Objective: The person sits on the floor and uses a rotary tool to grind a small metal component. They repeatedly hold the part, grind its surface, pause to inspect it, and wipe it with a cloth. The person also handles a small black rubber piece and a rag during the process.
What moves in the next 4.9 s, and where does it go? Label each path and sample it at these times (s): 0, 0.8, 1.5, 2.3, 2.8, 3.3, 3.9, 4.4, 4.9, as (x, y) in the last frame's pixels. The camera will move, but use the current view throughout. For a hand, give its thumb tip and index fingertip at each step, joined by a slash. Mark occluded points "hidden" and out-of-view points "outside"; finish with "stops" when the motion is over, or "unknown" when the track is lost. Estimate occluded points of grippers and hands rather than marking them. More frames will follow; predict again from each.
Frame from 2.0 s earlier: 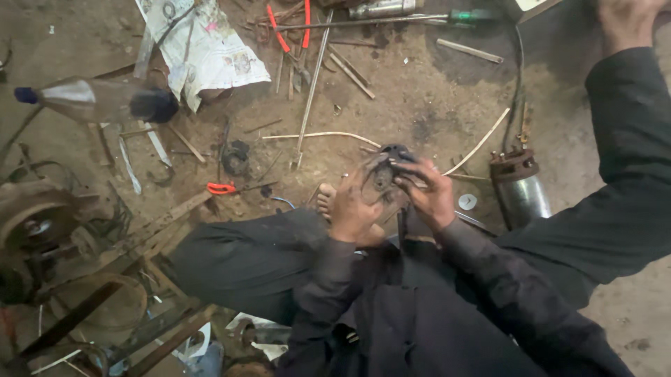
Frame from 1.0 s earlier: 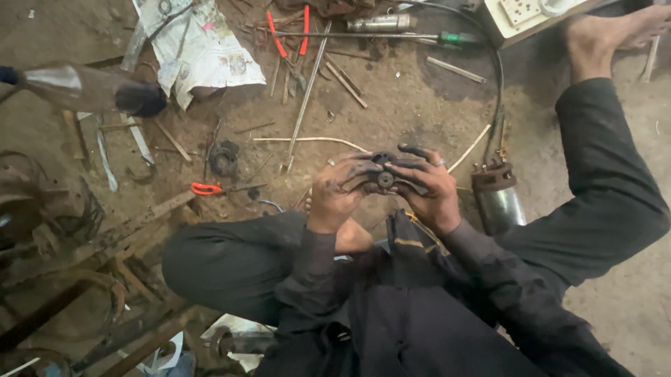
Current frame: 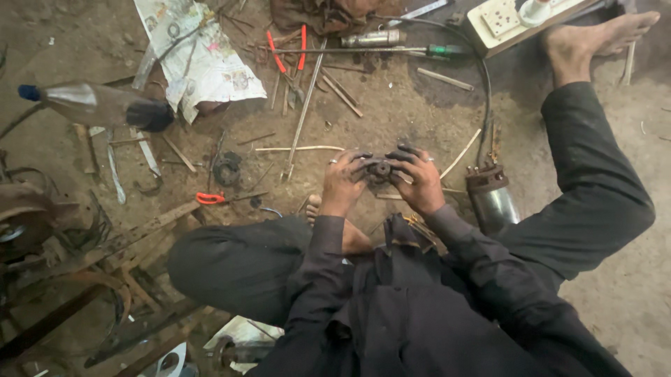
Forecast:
metal rotor shaft with dark core: (381, 170) (379, 174) (386, 171) (384, 174) (386, 171) (398, 162) (406, 141) (405, 115) (403, 125)
small black sandpaper piece: hidden hidden hidden hidden hidden (404, 157) (410, 132) (412, 128) (414, 124)
left hand: (369, 179)/(373, 158) (375, 182)/(377, 161) (382, 180)/(384, 154) (381, 180)/(378, 155) (395, 192)/(372, 153) (400, 170)/(394, 158) (409, 164)/(394, 150) (407, 149)/(395, 136) (406, 156)/(393, 135)
right hand: (390, 177)/(389, 163) (392, 187)/(397, 155) (391, 188)/(394, 161) (399, 180)/(401, 143) (419, 175)/(387, 136) (384, 166)/(400, 125) (386, 147)/(401, 111) (385, 127)/(388, 103) (400, 140)/(398, 115)

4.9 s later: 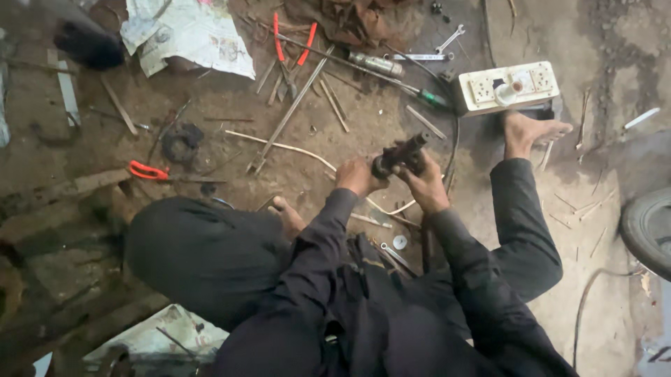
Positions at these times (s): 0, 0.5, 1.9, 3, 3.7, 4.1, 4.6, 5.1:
small black sandpaper piece: (412, 160) hidden (426, 156) hidden hidden hidden hidden hidden
left hand: (388, 185)/(378, 162) (390, 180)/(378, 161) (388, 184)/(376, 158) (387, 182)/(371, 164) (391, 179)/(371, 161) (388, 173)/(365, 158) (393, 176)/(376, 154) (396, 178)/(384, 156)
right hand: (396, 171)/(399, 147) (389, 166)/(400, 152) (403, 160)/(411, 151) (389, 181)/(401, 153) (369, 196)/(400, 162) (368, 195)/(393, 157) (368, 191)/(390, 155) (390, 191)/(393, 159)

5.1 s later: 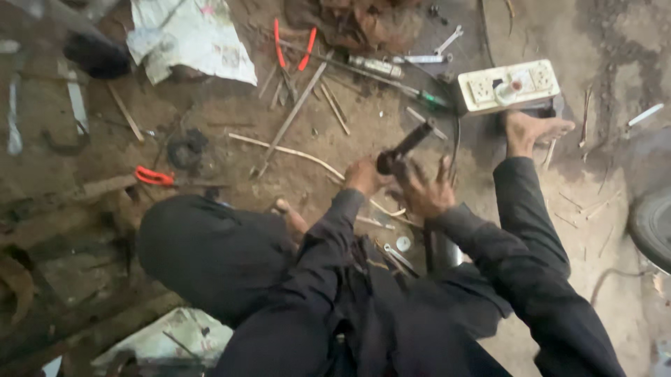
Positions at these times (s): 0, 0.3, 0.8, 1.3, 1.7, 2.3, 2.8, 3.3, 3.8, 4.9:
metal rotor shaft with dark core: (401, 151) (402, 152) (402, 153) (395, 153) (372, 157) (355, 182) (352, 205) (351, 207) (382, 186) (325, 181)
left hand: (397, 178)/(385, 157) (396, 181)/(384, 161) (397, 183)/(385, 156) (388, 176)/(380, 159) (376, 179)/(368, 165) (355, 194)/(363, 177) (349, 215)/(351, 197) (342, 216)/(343, 196) (380, 210)/(371, 193) (290, 203)/(278, 192)
right hand: (393, 191)/(394, 159) (393, 185)/(392, 159) (401, 185)/(401, 158) (392, 181)/(407, 160) (392, 158)/(401, 142) (362, 197)/(375, 169) (365, 232)/(366, 196) (388, 218)/(363, 198) (398, 166)/(398, 172) (330, 195)/(337, 191)

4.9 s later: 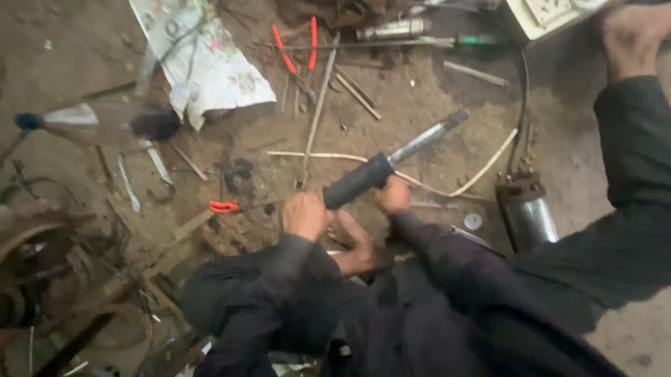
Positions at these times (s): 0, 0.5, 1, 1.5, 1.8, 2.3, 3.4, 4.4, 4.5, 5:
metal rotor shaft with dark core: (362, 180) (369, 188) stops
small black sandpaper piece: hidden (432, 172) (410, 171) (417, 167) (411, 170) (414, 170) (411, 171) hidden hidden (444, 153)
left hand: (330, 212)/(318, 203) (334, 210)/(328, 206) (340, 216)/(330, 211) (342, 220)/(332, 216) (336, 221)/(329, 214) (339, 219)/(329, 215) (330, 205)/(326, 207) (329, 202)/(326, 196) (331, 204)/(326, 198) (334, 211)/(328, 207)
right hand: (376, 187)/(384, 180) (431, 177)/(432, 166) (403, 197)/(393, 168) (408, 197)/(404, 159) (406, 196)/(400, 164) (410, 200)/(402, 161) (408, 204)/(402, 165) (408, 200)/(407, 165) (406, 204)/(415, 161) (438, 174)/(432, 144)

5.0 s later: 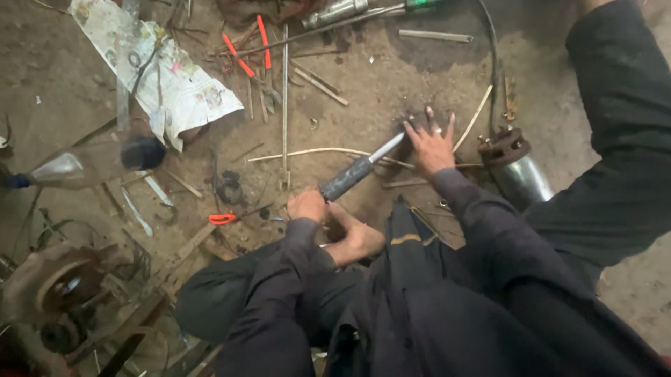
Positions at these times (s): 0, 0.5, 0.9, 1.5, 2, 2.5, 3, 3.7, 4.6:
metal rotor shaft with dark core: (349, 178) (351, 175) (374, 128) (392, 102) (391, 100) (371, 49) stops
small black sandpaper piece: (416, 124) (418, 143) (466, 124) (453, 130) (453, 126) (454, 127) (453, 130) (454, 127) (447, 134)
left hand: (323, 202)/(318, 199) (328, 202)/(317, 199) (349, 157)/(339, 152) (369, 131)/(356, 126) (358, 128)/(336, 103) (340, 107)/(308, 96) (344, 110)/(313, 94) (297, 36)/(261, 21) (214, 127)/(162, 92)
right hand: (416, 147)/(402, 117) (422, 151)/(417, 142) (470, 129)/(461, 119) (456, 130)/(454, 122) (453, 129)/(451, 120) (456, 130)/(449, 120) (450, 131)/(444, 122) (454, 131)/(447, 120) (448, 147)/(439, 133)

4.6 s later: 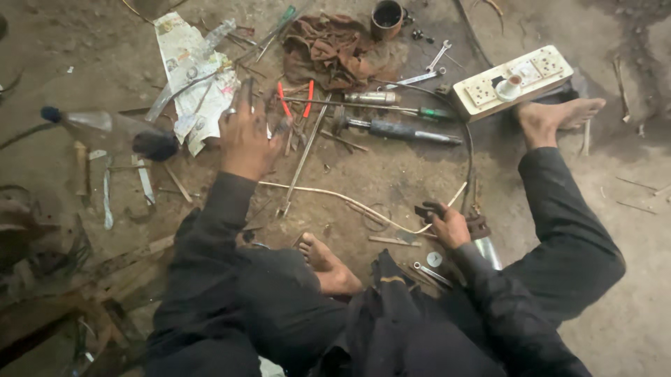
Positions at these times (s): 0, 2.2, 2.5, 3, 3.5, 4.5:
small black sandpaper piece: (428, 212) (350, 177) stops
left hand: (287, 126)/(268, 88) (298, 137)/(279, 122) (292, 132)/(274, 119) (302, 130)/(284, 116) (299, 126)/(281, 112) (332, 148)/(309, 113)
right hand: (432, 216)/(427, 204) (401, 242)/(419, 237) (403, 240)/(420, 226) (403, 239)/(413, 233) (396, 243)/(407, 231) (359, 177)/(359, 168)

